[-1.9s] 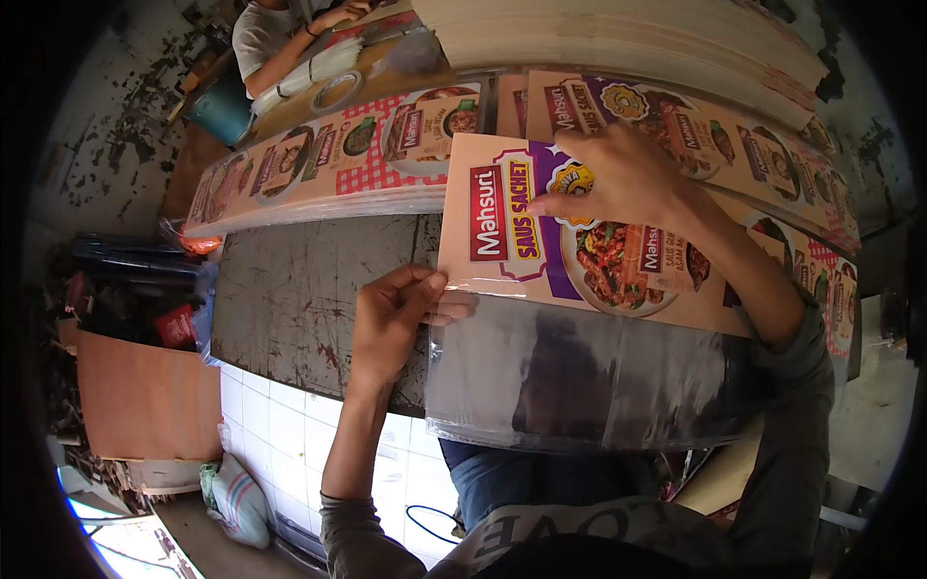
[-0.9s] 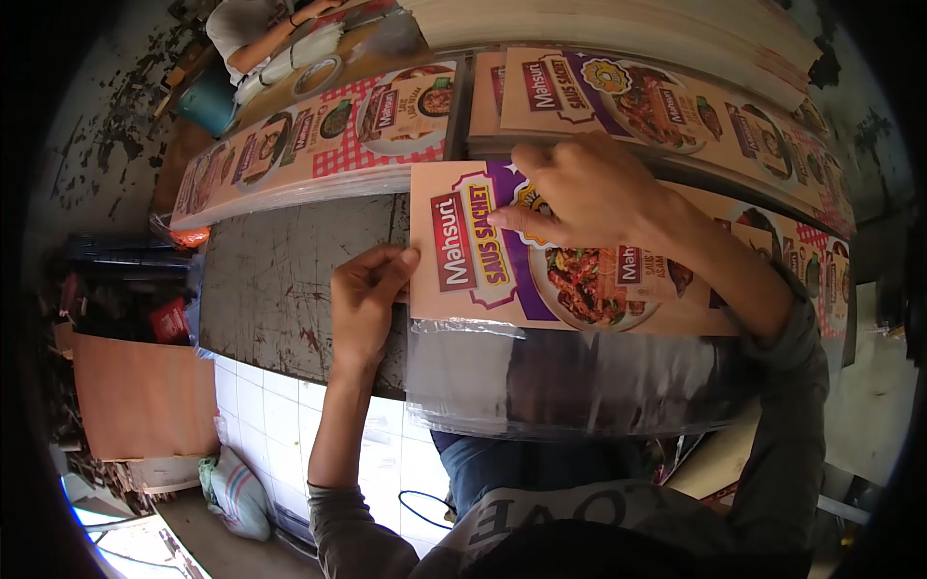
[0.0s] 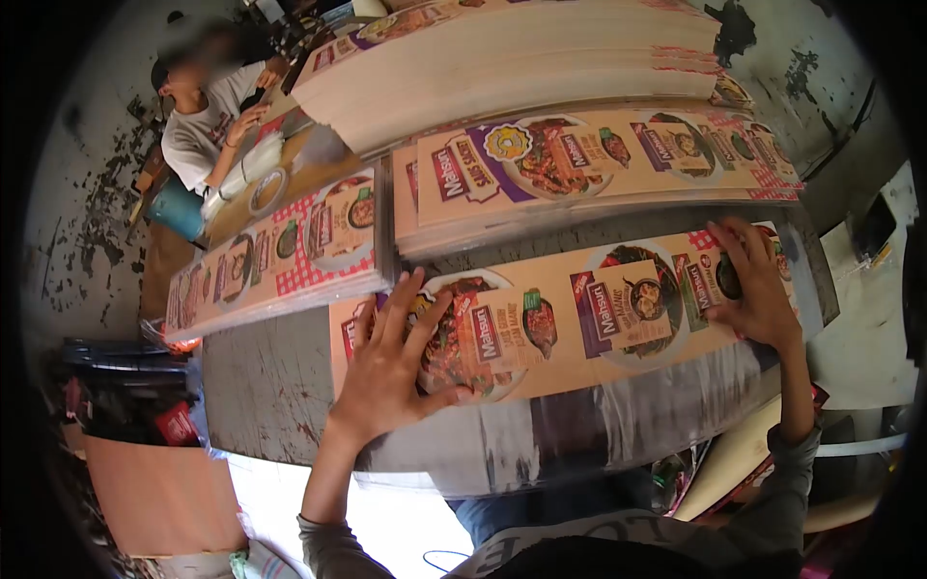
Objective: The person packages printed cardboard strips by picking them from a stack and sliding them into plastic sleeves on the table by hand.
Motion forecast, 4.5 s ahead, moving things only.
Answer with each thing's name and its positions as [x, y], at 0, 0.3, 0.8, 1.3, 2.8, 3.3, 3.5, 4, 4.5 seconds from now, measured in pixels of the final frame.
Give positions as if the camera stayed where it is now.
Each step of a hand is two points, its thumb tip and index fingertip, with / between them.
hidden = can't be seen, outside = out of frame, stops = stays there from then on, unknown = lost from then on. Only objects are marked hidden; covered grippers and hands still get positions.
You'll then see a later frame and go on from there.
printed cardboard strip: [577, 318] [570, 320] [578, 353] [576, 352] [574, 350] [589, 322] [589, 326] [589, 327] [597, 358]
left hand: [470, 396]/[442, 298] [474, 393]/[434, 290] [458, 385]/[436, 310] [448, 391]/[423, 320] [451, 409]/[424, 329] [455, 389]/[420, 308] [457, 382]/[413, 302] [460, 381]/[416, 300] [454, 373]/[419, 326]
right hand: [707, 317]/[718, 229] [700, 309]/[719, 223] [701, 307]/[728, 249] [704, 296]/[726, 252] [710, 274]/[724, 246] [716, 252]/[728, 225] [703, 281]/[715, 232] [690, 295]/[713, 224] [687, 289]/[725, 248]

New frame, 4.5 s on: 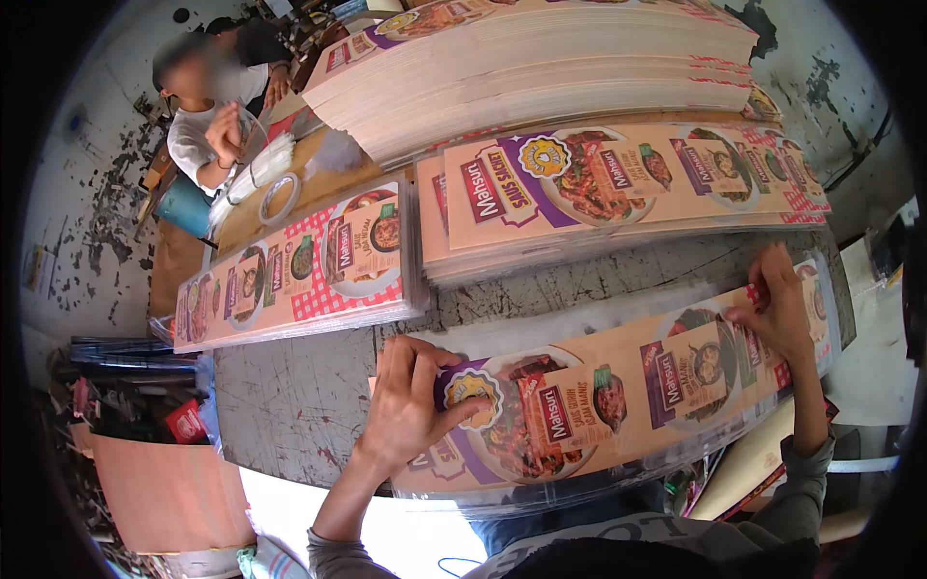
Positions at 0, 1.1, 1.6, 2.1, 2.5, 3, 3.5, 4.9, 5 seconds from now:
clear plastic sleeve: [632, 395] [632, 395] [632, 395] [632, 395] [632, 395] [627, 409] [621, 412] [622, 396] [620, 397]
left hand: [485, 406]/[451, 359] [472, 400]/[461, 364] [476, 401]/[462, 362] [498, 422]/[478, 376] [449, 404]/[416, 391] [448, 399]/[429, 387] [438, 386]/[424, 385] [391, 361]/[384, 359] [390, 360]/[383, 358]
right hand: [720, 321]/[759, 280] [724, 317]/[761, 285] [724, 316]/[756, 284] [721, 339]/[764, 296] [724, 330]/[765, 299] [728, 320]/[756, 301] [734, 304]/[751, 292] [752, 293]/[770, 274] [761, 301]/[777, 280]

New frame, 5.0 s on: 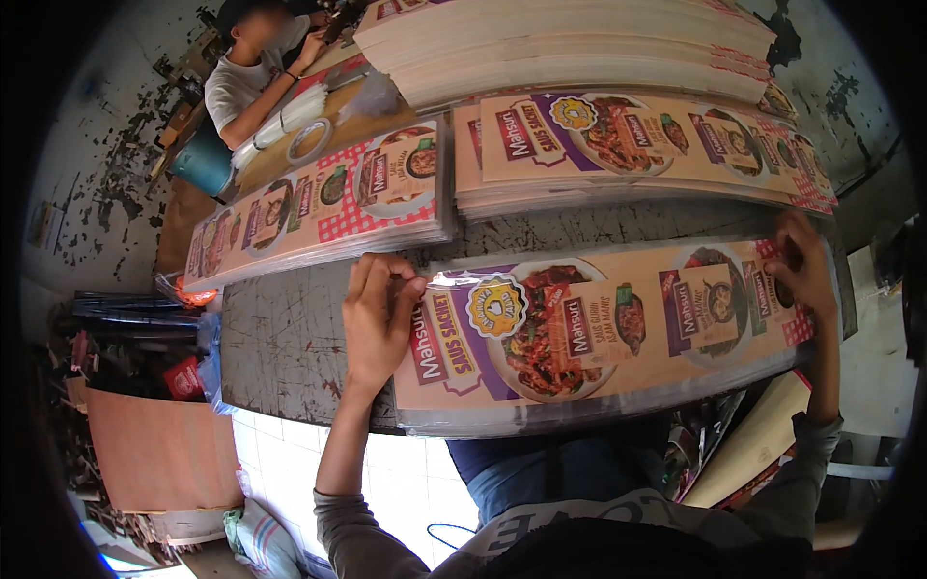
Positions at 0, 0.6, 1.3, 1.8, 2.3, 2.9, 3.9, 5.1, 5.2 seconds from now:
printed cardboard strip: [643, 318] [633, 316] [636, 322] [635, 327] stops
clear plastic sleeve: [643, 321] [631, 324] [633, 333] stops
left hand: [414, 283]/[408, 280] [398, 274]/[392, 272] [397, 274]/[395, 278] [422, 288]/[410, 279] [423, 287]/[411, 282] [418, 284]/[410, 285] [414, 295]/[407, 288] [406, 266]/[402, 278] [407, 269]/[403, 273]
right hand: [769, 265]/[784, 248] [790, 250]/[812, 244] [788, 242]/[811, 240] [788, 246]/[812, 242] [789, 246]/[811, 241] [789, 247]/[814, 247] [789, 245]/[806, 246] [795, 230]/[807, 240] [795, 231]/[807, 240]

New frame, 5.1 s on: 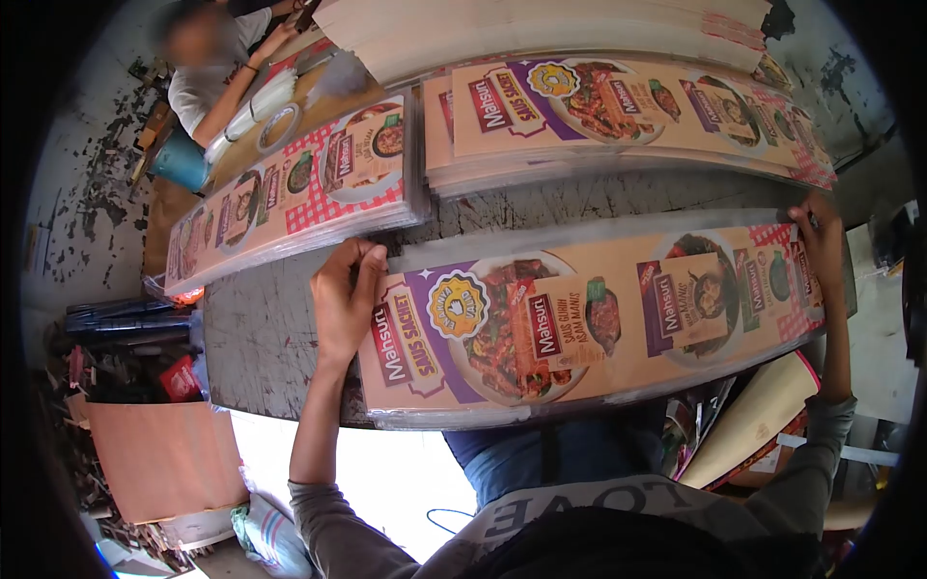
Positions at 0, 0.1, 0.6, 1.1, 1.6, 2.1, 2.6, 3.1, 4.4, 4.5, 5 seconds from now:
left hand: [377, 252]/[374, 266] [378, 256]/[375, 261] [382, 274]/[369, 269] [382, 275]/[371, 272] [378, 265]/[372, 268] [381, 265]/[372, 267] [377, 267]/[369, 272] [354, 335]/[306, 279] [369, 415]/[374, 374] [374, 417]/[374, 374] [380, 419]/[378, 379]
right hand: [795, 206]/[807, 217] [795, 206]/[807, 217] [794, 210]/[809, 218] [788, 216]/[807, 221] [788, 210]/[810, 220] [787, 212]/[809, 220] [787, 213]/[808, 221] [793, 208]/[807, 217] [506, 462]/[504, 447] [505, 458]/[500, 441] [509, 448]/[499, 429]

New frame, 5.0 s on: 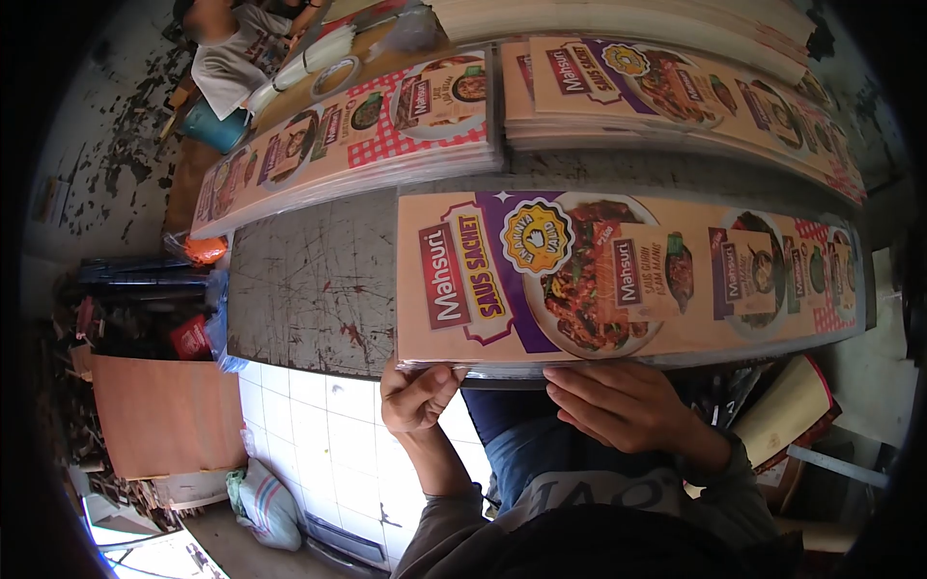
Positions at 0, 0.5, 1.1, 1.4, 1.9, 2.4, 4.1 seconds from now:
printed cardboard strip: [681, 275] [682, 276] [676, 272] [674, 272] [677, 273] [685, 278] [707, 277]
clear plastic sleeve: [681, 275] [682, 276] [676, 272] [674, 272] [677, 273] [685, 278] [707, 274]
left hand: [431, 372]/[437, 326] [433, 375]/[439, 335] [431, 378]/[436, 338] [432, 384]/[434, 338] [428, 366]/[434, 322] [400, 388]/[409, 322] [394, 347]/[420, 298]
right hand: [567, 411]/[562, 388] [575, 413]/[572, 392] [579, 373]/[571, 361] [572, 367]/[572, 353] [568, 369]/[570, 353] [517, 457]/[539, 395] [894, 315]/[879, 277]

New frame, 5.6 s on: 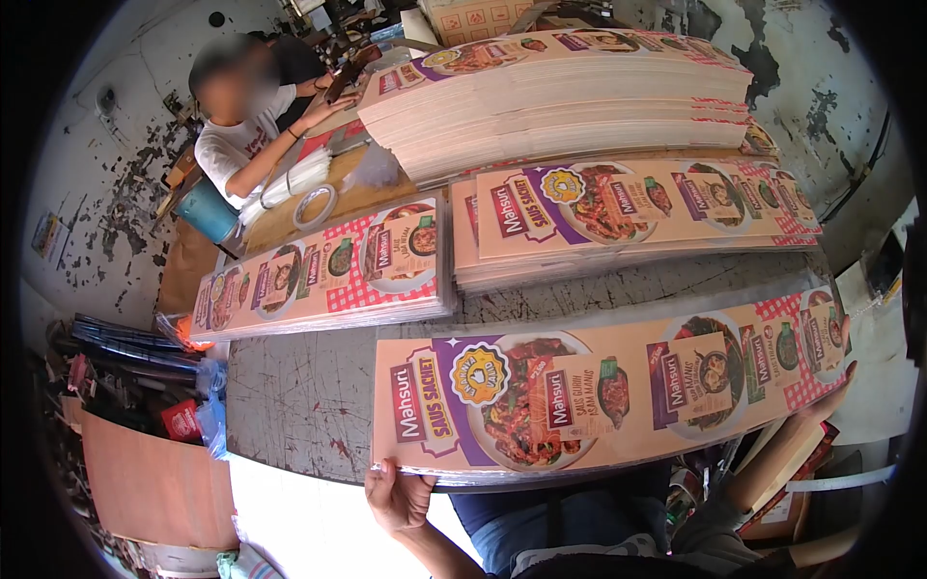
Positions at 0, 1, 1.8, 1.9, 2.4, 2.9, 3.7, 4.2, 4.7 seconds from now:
printed cardboard strip: [634, 388] [634, 390] [632, 389] [633, 384] [658, 206] [652, 198] stops
clear plastic sleeve: [634, 385] [634, 387] [632, 386] [633, 381] [658, 206] [652, 198] stops
left hand: [378, 464]/[394, 423] [377, 463]/[391, 423] [383, 466]/[388, 428] [373, 479]/[365, 434] [468, 398]/[389, 306] [496, 431]/[461, 377] unknown
right hand: [861, 338]/[845, 286] [856, 349]/[843, 317] [855, 346]/[840, 316] [858, 338]/[841, 310] [829, 242]/[822, 233] [816, 244]/[823, 229] [801, 206]/[809, 178] [665, 79]/[658, 50] [660, 67]/[667, 59]

